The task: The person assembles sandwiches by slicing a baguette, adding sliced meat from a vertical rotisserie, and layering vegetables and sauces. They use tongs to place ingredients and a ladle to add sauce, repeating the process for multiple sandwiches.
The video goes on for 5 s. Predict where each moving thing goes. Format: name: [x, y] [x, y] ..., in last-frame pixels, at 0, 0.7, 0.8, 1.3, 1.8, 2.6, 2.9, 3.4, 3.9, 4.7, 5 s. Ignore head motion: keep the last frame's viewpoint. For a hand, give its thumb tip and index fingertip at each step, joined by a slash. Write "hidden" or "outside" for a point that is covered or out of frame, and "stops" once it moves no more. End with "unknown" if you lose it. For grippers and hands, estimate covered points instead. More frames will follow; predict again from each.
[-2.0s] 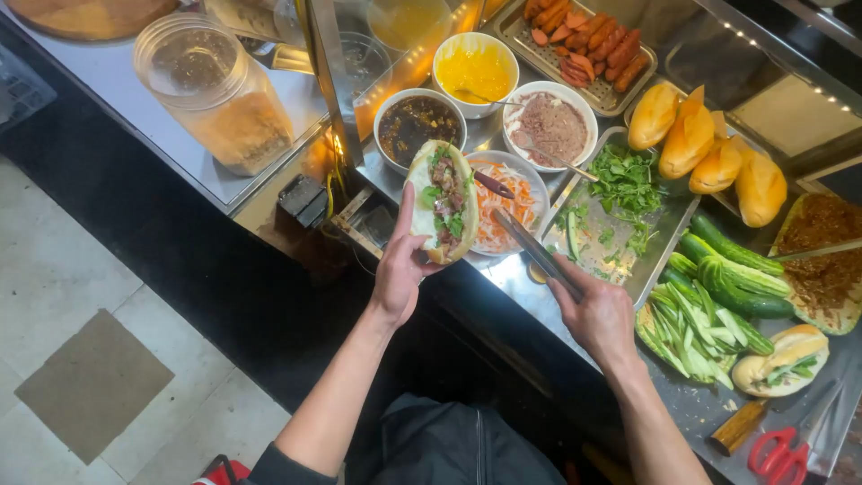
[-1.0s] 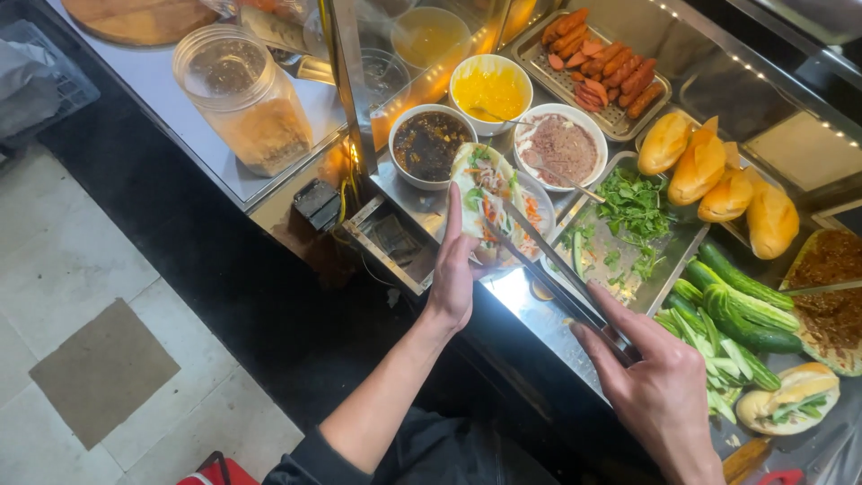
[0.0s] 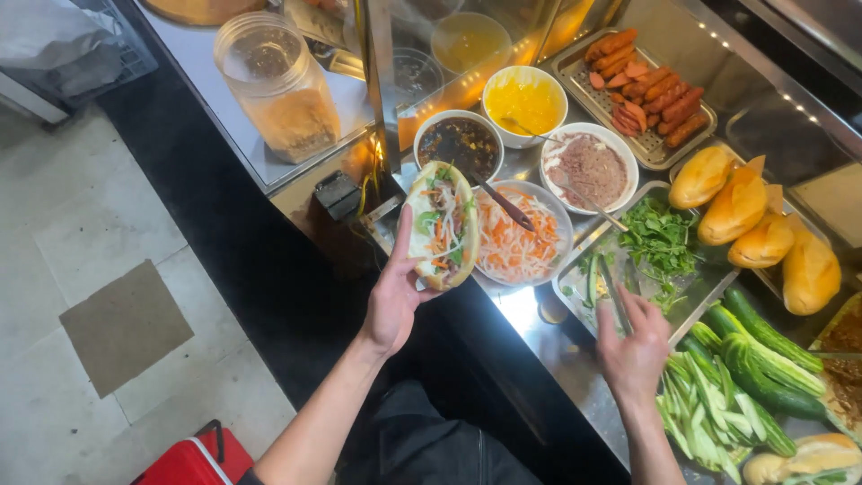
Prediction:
baguette sandwich with meat and herbs: [442, 225] [396, 160] [399, 157] [423, 128] [410, 133] [448, 187] [656, 370] outside outside hidden hidden
metal ladle with dark red handle: [488, 190] [513, 132] [514, 131] [525, 165] [520, 146] [485, 185] [477, 195] stops
left hand: [414, 256]/[406, 206] [348, 160]/[379, 141] [351, 155]/[382, 140] [375, 108]/[415, 101] [346, 128]/[393, 113] [375, 172]/[425, 153] [582, 367]/[625, 323] outside outside outside outside
right hand: [602, 305]/[619, 284] [569, 147]/[565, 142] [577, 145]/[572, 147] [589, 187]/[588, 183] [553, 198]/[558, 184] [494, 205]/[499, 191] [665, 424]/[686, 387] outside outside outside outside

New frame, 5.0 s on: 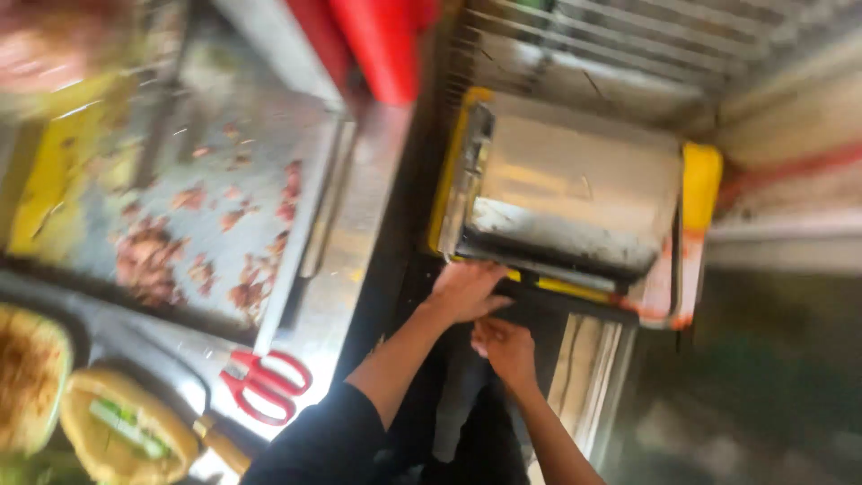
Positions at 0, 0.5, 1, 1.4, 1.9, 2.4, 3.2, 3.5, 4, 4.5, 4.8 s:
baguette sandwich with cucumber: [128, 427] [147, 417] outside outside outside outside outside outside outside [112, 376] [93, 371]
metal tongs: outside outside outside outside outside outside outside outside [159, 387] [175, 268] [140, 368]
pale pork roll slice: hidden hidden hidden hidden hidden hidden outside outside outside [44, 401] hidden
clump of shaved roast meat: hidden hidden hidden hidden hidden hidden hidden hidden [50, 383] [103, 280] [22, 385]
left hand: [504, 304]/[501, 278] [124, 459]/[73, 465] outside outside outside outside outside outside outside [120, 446]/[25, 430] [94, 453]/outside
right hand: [473, 324]/[475, 321] [250, 386]/[243, 380] outside/[83, 462] outside outside outside outside outside [214, 420]/[209, 358] [223, 290]/[199, 259] [178, 405]/[153, 343]

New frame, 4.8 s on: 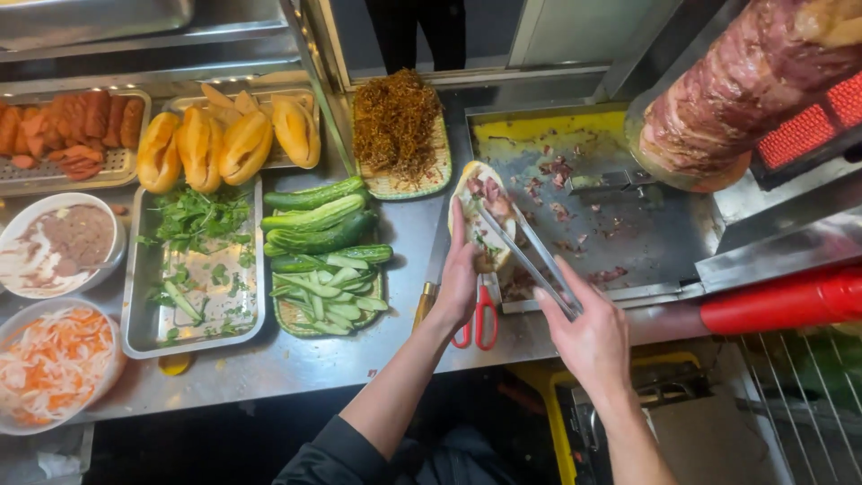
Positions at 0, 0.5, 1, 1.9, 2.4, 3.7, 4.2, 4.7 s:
baguette sandwich with cucumber: [483, 218] [418, 231] [325, 257] [112, 404] outside outside outside outside
metal tongs: [531, 256] [470, 289] [361, 280] [135, 393] [25, 392] outside outside [198, 315]
clump of shaved roast meat: [490, 198] [429, 221] [353, 242] [159, 367] outside outside hidden hidden
left hand: [478, 254]/[449, 196] [410, 266]/[390, 210] [319, 310]/[289, 245] [139, 452]/[64, 417] outside outside outside outside
right hand: [540, 293]/[556, 260] [484, 340]/[503, 289] [390, 323]/[399, 277] [213, 398]/[207, 337] [91, 392]/[91, 360] outside [23, 465]/outside [234, 339]/[233, 301]

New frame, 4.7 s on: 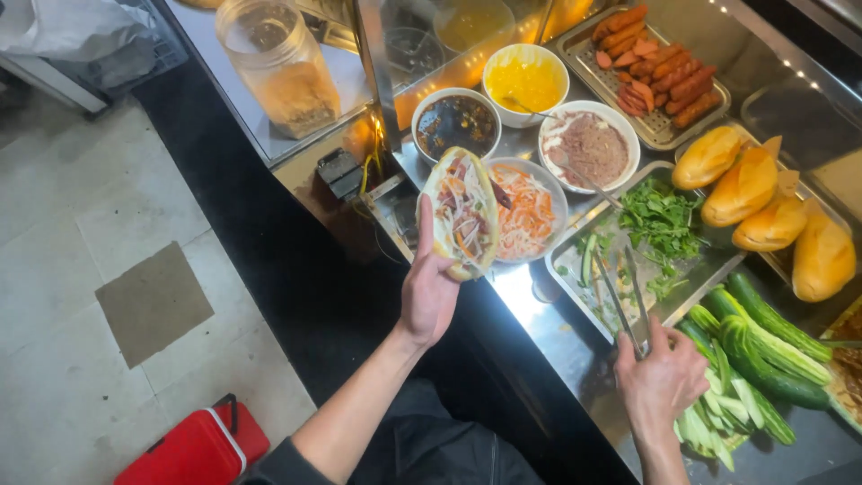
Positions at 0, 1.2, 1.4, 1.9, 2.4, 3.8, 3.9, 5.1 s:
baguette sandwich with cucumber: [459, 214] [420, 122] [420, 112] [400, 115] [391, 150] outside outside hidden
metal ladle with dark red handle: [496, 189] [529, 129] [523, 153] [519, 102] [477, 162] hidden hidden hidden
left hand: [452, 256]/[426, 194] [385, 125]/[401, 100] [388, 116]/[407, 91] [352, 130]/[381, 96] [349, 166]/[368, 129] outside outside outside
right hand: [621, 337]/[653, 316] [578, 133]/[577, 131] [567, 159]/[568, 156] [554, 129]/[556, 120] [472, 186]/[475, 170] outside outside outside

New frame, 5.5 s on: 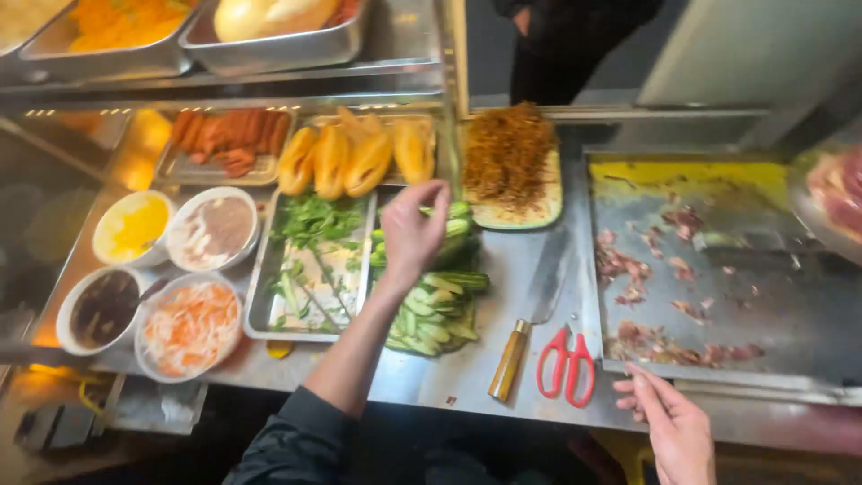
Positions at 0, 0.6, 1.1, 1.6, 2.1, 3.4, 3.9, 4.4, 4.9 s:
baguette with pâté and chili sauce: [414, 154] [413, 165] [339, 317] [197, 345] [223, 329] [226, 335] [258, 300] [251, 308] [284, 317]
metal tongs: [323, 286] [323, 286] [323, 286] [323, 293] [351, 240] [321, 299] [284, 292] [352, 292] [402, 317]
bunch of cilantro: hidden hidden hidden hidden [298, 239] [229, 353] [259, 315] [250, 319] [282, 324]
left hand: [457, 199]/[458, 196] [400, 164]/[403, 169] [290, 359]/[311, 345] [221, 379]/[177, 335] [234, 361]/[204, 315] [254, 366]/[198, 327] [291, 331]/[223, 293] [286, 340]/[213, 306] [306, 355]/[253, 304]
right hand: [643, 385]/[633, 368] [536, 297]/[522, 283] [376, 313]/[386, 259] [331, 329]/[351, 306] [361, 252]/[362, 235] [338, 322]/[335, 298] [291, 329]/[291, 296] [363, 332]/[372, 289] [417, 347]/[425, 318]

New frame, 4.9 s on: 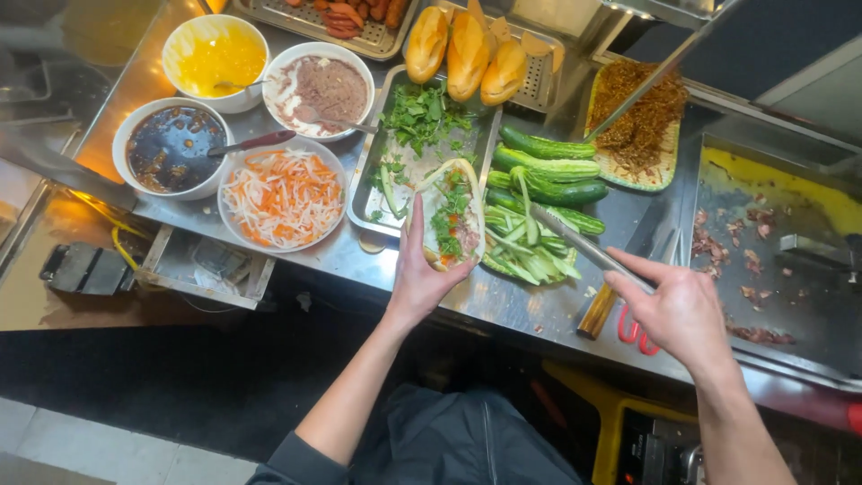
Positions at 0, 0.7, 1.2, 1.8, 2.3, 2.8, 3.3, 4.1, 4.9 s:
baguette with pâté and chili sauce: [450, 216] [616, 222] [709, 251] [515, 160] [436, 70] [433, 55] [442, 57] [532, 112] [726, 245]
metal tongs: [587, 247] [801, 322] [820, 280] [571, 65] [540, 25] [530, 18] [553, 58] [641, 123] [773, 276]
bunch of cilantro: [448, 222] [607, 224] [702, 254] [509, 165] [431, 75] [426, 64] [434, 64] hidden hidden
cucumber strip: [525, 205] [623, 221] [717, 248] [519, 156] [441, 65] [441, 66] [449, 67] hidden hidden
pale pork roll slice: hidden hidden hidden hidden hidden [437, 30] [449, 28] [530, 121] [723, 257]
pale pork roll slice: hidden hidden hidden hidden hidden hidden hidden [561, 85] [748, 228]
left hand: [474, 260]/[415, 193] [631, 282]/[582, 183] [727, 303]/[668, 216] [560, 202]/[466, 135] [461, 110]/[403, 53] [456, 100]/[393, 44] [468, 99]/[407, 44] [541, 171]/[507, 72] [748, 300]/[689, 209]
right hand: [608, 278]/[608, 253] [768, 359]/[797, 340] [785, 314]/[811, 294] [572, 99]/[582, 80] [547, 44]/[555, 36] [537, 69]/[557, 50] [554, 84]/[567, 75] [648, 193]/[659, 155] [743, 304]/[754, 288]

